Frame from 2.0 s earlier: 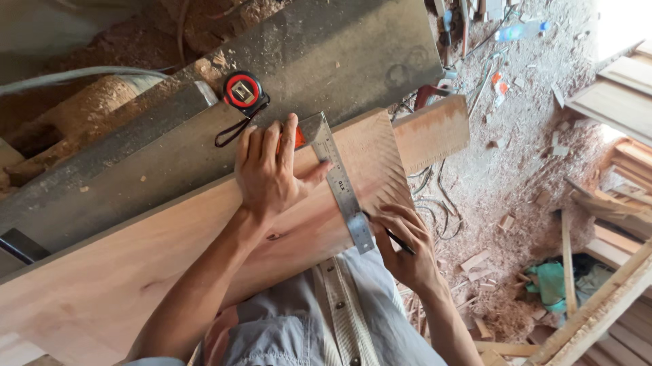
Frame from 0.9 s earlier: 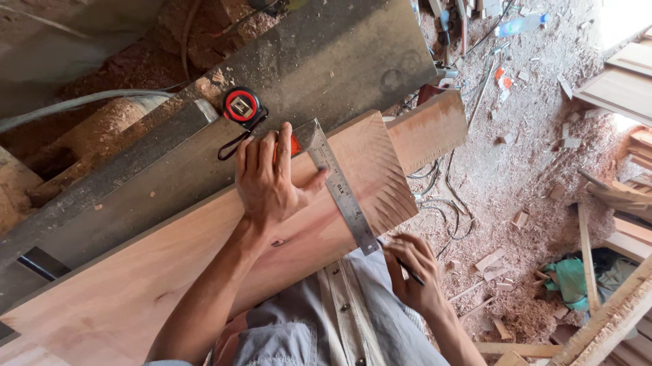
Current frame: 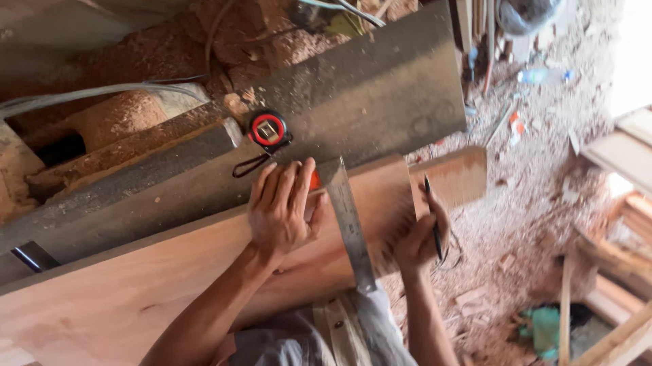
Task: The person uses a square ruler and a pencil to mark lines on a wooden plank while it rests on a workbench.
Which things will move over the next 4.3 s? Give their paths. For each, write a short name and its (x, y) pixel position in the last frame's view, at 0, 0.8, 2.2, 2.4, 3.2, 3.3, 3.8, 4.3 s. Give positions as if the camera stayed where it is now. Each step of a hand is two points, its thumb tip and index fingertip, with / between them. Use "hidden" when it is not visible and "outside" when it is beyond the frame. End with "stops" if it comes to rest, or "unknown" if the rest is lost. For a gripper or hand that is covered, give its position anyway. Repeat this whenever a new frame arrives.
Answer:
steel square ruler with orange handle: (344, 208) (110, 259) (120, 219) (126, 221) (130, 221) (132, 221) (128, 218) (153, 198)
black pencil: (434, 222) hidden hidden hidden hidden hidden (220, 140) (150, 238)
left hand: (323, 193)/(308, 159) (241, 252)/(201, 240) (167, 188)/(137, 161) (176, 187)/(144, 157) (174, 183)/(145, 151) (174, 183)/(145, 151) (167, 186)/(138, 150) (174, 176)/(142, 141)
right hand: (431, 214)/(433, 194) (363, 181)/(351, 173) (176, 169)/(164, 145) (182, 168)/(168, 146) (186, 166)/(173, 141) (185, 167)/(171, 141) (208, 141)/(201, 128) (148, 243)/(152, 236)

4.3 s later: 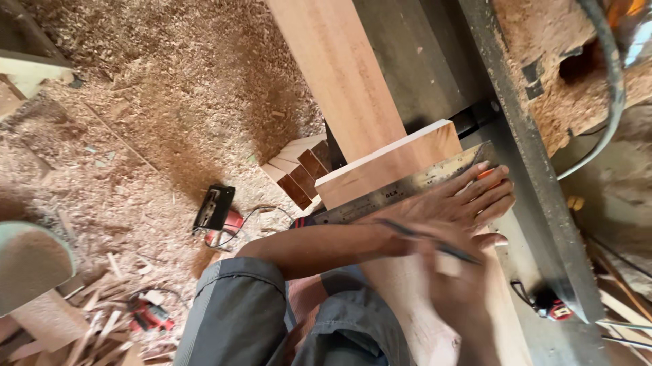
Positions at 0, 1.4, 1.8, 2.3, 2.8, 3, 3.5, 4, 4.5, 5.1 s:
steel square ruler with orange handle: (418, 183) (446, 178) (476, 167) (521, 155) (528, 233) (489, 248) (405, 256) (495, 365) outside (614, 316)
black pencil: (430, 240) hidden hidden hidden (426, 259) (437, 290) outside outside outside (566, 316)
left hand: (500, 242)/(509, 192) (508, 231)/(522, 195) (518, 212)/(516, 196) (519, 205)/(509, 198) (482, 194)/(469, 195) (463, 209)/(444, 213) (408, 210)/(400, 222) (472, 328)/(466, 341) outside (330, 270)/(329, 258)
right hand: (427, 243)/(425, 234) (596, 252)/(575, 254) (463, 268)/(462, 276) (448, 254)/(452, 261) (432, 254)/(441, 254) (442, 281)/(448, 282) (487, 365)/outside outside outside (556, 304)/(560, 311)

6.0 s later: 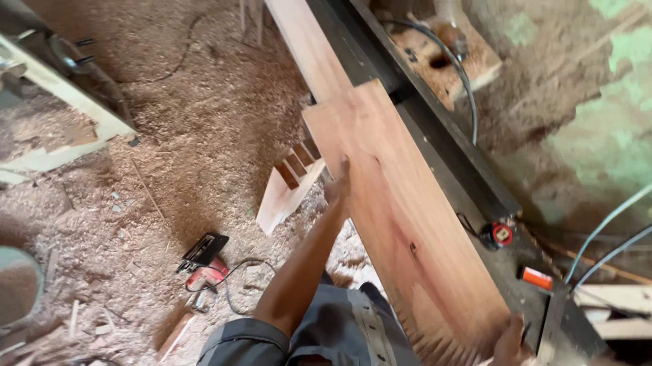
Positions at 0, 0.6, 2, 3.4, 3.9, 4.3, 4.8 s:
short wide wooden plank: (407, 224) (348, 240) (241, 187) (272, 234) stops
long narrow wooden plank: (314, 56) (314, 56) (314, 56) (345, 162) (340, 127) (348, 132) (353, 179)
left hand: (336, 161)/(345, 165) (268, 215)/(294, 194) (280, 208)/(301, 208) (390, 244)/(388, 242) (374, 223)/(380, 215) (346, 169)/(378, 163) (388, 345)/(429, 325)
right hand: (515, 308)/(501, 323) (494, 273)/(506, 277) (277, 220)/(280, 208) outside unknown

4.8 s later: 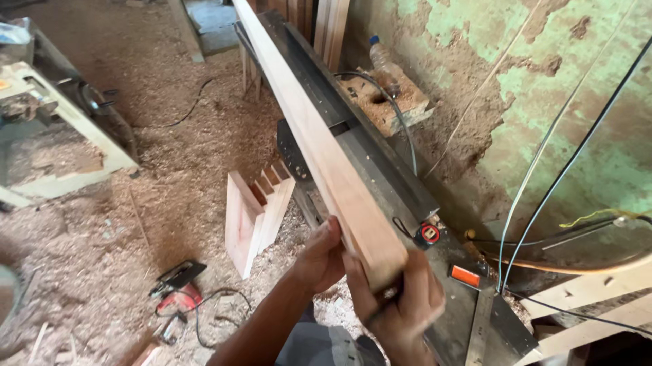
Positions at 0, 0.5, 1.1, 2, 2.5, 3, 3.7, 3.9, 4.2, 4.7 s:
black pencil: (383, 303) (379, 270) (372, 268) (366, 285) (402, 346) (411, 345) (421, 342) (423, 334) (428, 339) (432, 351)
long narrow wooden plank: (306, 127) (320, 129) (323, 136) (317, 154) (324, 183) (322, 183) (321, 171) (328, 174) (338, 177) (348, 187)
left hand: (327, 222)/(358, 214) (341, 221)/(370, 219) (335, 224)/(364, 211) (315, 204)/(356, 210) (344, 257)/(360, 262) (347, 264)/(354, 274) (367, 276)/(358, 290) (377, 284)/(359, 292) (390, 298)/(370, 289) (400, 298)/(377, 288)
right hand: (351, 257)/(392, 259) (350, 226)/(392, 221) (347, 225)/(390, 221) (347, 263)/(385, 255) (382, 339)/(384, 333) (386, 338)/(389, 330) (403, 332)/(399, 333) (410, 329)/(401, 340) (419, 328)/(405, 337) (424, 340)/(412, 349)

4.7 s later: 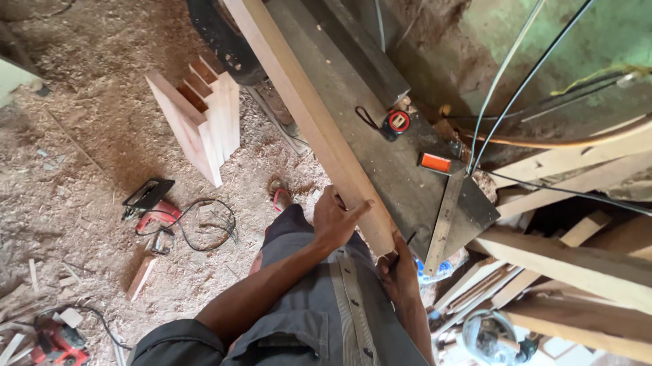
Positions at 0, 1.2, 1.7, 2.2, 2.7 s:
black pencil: (406, 243) (413, 244) (419, 246) (430, 264) (417, 247)
long narrow wooden plank: (290, 81) (277, 72) (280, 64) (320, 103) (313, 91)
left hand: (370, 204)/(346, 196) (363, 197)/(343, 210) (364, 195)/(348, 206) (375, 190)/(358, 187) (374, 188)/(359, 188)
right hand: (399, 235)/(387, 244) (405, 242)/(396, 252) (412, 241)/(400, 244) (428, 265)/(405, 265) (411, 236)/(411, 230)

